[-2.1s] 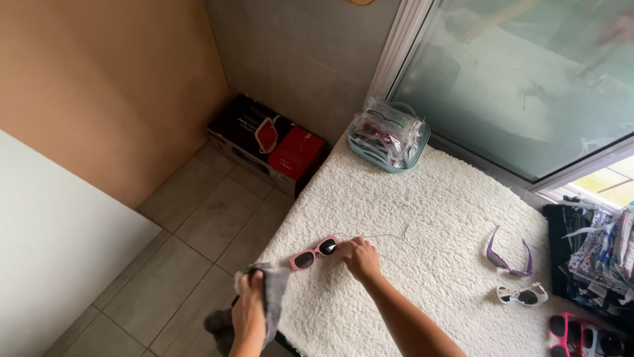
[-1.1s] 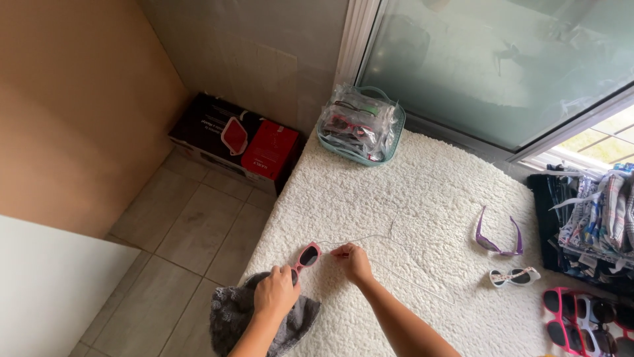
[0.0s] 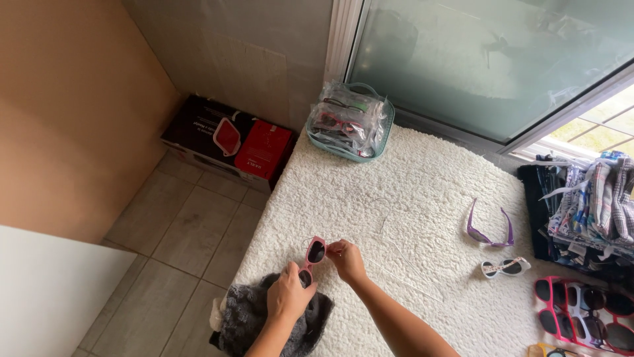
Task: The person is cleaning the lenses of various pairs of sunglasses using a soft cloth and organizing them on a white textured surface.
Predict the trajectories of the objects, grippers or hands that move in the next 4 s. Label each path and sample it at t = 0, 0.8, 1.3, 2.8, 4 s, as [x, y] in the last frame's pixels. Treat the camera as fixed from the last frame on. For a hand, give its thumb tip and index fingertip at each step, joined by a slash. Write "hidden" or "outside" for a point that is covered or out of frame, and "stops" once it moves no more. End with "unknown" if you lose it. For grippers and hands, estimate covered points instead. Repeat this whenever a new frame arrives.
pink sunglasses with dark lenses: [310, 262] [311, 263] [312, 254] outside outside
left hand: [317, 283]/[299, 276] [316, 282]/[298, 275] [319, 272]/[302, 262] outside outside
right hand: [324, 250]/[324, 252] [327, 249]/[328, 243] [323, 268]/[320, 255] outside outside

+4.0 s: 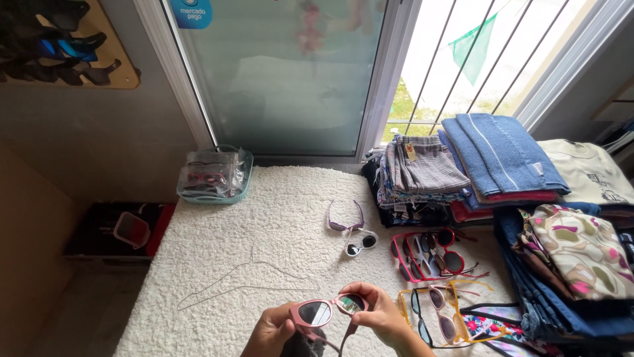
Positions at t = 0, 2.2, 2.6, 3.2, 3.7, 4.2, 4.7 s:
pink sunglasses with dark lenses: [332, 308] [333, 280] [310, 293] [318, 317] [315, 318] [311, 321] [309, 288]
gray fluffy cleaning cloth: [300, 344] hidden [295, 297] [298, 305] [295, 305] [291, 310] [311, 306]
right hand: [350, 320]/[343, 293] [337, 304]/[350, 277] [311, 319]/[324, 297] [318, 331]/[318, 317] [313, 333]/[314, 320] [311, 340]/[309, 314] [319, 323]/[319, 309]

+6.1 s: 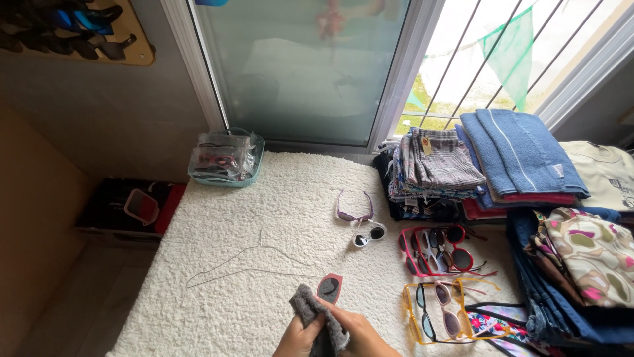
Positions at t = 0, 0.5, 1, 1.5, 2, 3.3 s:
pink sunglasses with dark lenses: [326, 299] [337, 288] [330, 291] [331, 289] [335, 292] [348, 278]
gray fluffy cleaning cloth: [318, 317] [320, 310] [312, 311] [313, 307] [318, 308] [330, 309]
left hand: [324, 311]/[326, 303] [333, 326]/[331, 309] [312, 303]/[318, 310] [323, 307]/[324, 301] [333, 314]/[334, 304] [329, 320]/[329, 330]
right hand: [337, 345]/[315, 300] [332, 321]/[325, 290] [317, 329]/[316, 294] [324, 325]/[318, 293] [331, 317]/[322, 294] [330, 315]/[339, 270]

